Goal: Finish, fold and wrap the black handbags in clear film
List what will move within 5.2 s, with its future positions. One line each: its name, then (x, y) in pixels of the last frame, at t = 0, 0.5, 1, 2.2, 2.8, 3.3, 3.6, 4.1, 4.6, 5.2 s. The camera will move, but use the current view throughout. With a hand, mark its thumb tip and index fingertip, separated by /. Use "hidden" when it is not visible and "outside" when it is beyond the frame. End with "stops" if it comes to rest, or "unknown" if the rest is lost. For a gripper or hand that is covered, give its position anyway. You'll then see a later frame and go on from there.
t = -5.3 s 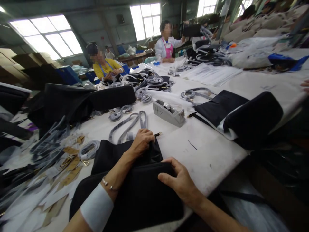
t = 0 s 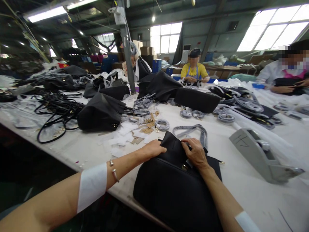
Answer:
black handbag with film-wrapped handles: (178, 182) (178, 189) (176, 193) (185, 182) (185, 180) (186, 178) (185, 179) (184, 179) (186, 174) (185, 175)
left hand: (166, 151)/(166, 152) (163, 150)/(161, 153) (146, 170)/(145, 169) (167, 145)/(165, 141) (163, 130)/(162, 128) (176, 136)/(173, 133) (163, 128)/(165, 126) (163, 123)/(163, 121) (174, 117)/(171, 115) (175, 121)/(175, 120)
right hand: (183, 143)/(182, 142) (167, 157)/(163, 144) unknown

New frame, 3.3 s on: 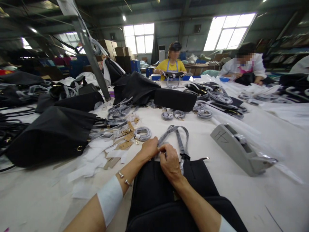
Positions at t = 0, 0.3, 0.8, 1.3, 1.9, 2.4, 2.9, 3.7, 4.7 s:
black handbag with film-wrapped handles: (175, 201) (174, 201) (174, 200) (174, 194) (173, 194) (174, 193) (175, 193) (177, 196) (178, 201)
left hand: (159, 146)/(156, 142) (143, 140)/(146, 136) (143, 133)/(144, 130) (155, 124)/(151, 122) (156, 128)/(157, 126) (177, 130)/(176, 128) (174, 135)/(175, 134) (169, 127)/(173, 124) (183, 147)/(180, 147)
right hand: (164, 154)/(160, 153) (162, 156)/(158, 161) (162, 156)/(159, 161) (162, 156)/(159, 160) (162, 155)/(159, 160) (162, 155)/(159, 159) (161, 155)/(158, 159) (168, 146)/(166, 144) (196, 134)/(193, 133)

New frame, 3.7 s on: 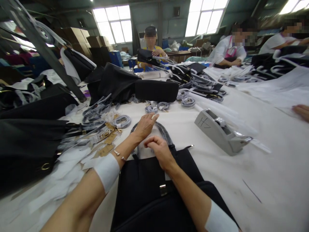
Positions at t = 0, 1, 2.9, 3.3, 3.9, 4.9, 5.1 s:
black handbag with film-wrapped handles: (163, 195) (164, 202) (161, 198) (162, 196) (164, 192) stops
left hand: (152, 123)/(157, 118) (167, 141)/(164, 142) unknown
right hand: (151, 144)/(148, 143) (177, 126)/(175, 126) (154, 135)/(154, 137) (152, 138)/(150, 137) (155, 140)/(156, 131) (159, 137)/(158, 130) (157, 137)/(155, 133)

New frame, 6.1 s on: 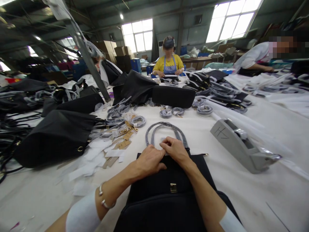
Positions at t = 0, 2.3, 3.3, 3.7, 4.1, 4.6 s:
black handbag with film-wrapped handles: (172, 195) (168, 198) (169, 207) (168, 210) (170, 210) (171, 210)
right hand: (161, 143)/(163, 147) (167, 136)/(171, 143) (170, 149)/(168, 147) (171, 159)/(169, 156) (172, 139)/(170, 136) (171, 140)/(168, 137)

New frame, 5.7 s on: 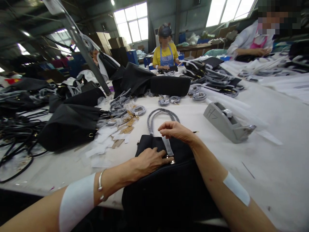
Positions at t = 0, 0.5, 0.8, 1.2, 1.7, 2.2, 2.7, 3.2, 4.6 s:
black handbag with film-wrapped handles: (167, 177) (167, 176) (166, 172) (165, 163) (166, 155) (167, 150) (166, 142) (164, 140) (153, 149)
left hand: (162, 164)/(175, 159) (162, 163)/(172, 160) (160, 162)/(166, 163) (151, 138)/(152, 132) (157, 115)/(158, 112) (157, 110)/(159, 110) (156, 111)/(160, 110) (157, 110)/(159, 106) (138, 110)/(139, 113)
right hand: (160, 133)/(159, 132) (162, 132)/(163, 131) (163, 128)/(162, 129) (161, 135)/(160, 138) (161, 134)/(161, 136) (163, 129)/(163, 131) (162, 116)/(162, 116) (164, 110)/(164, 111) (163, 111)/(166, 111)

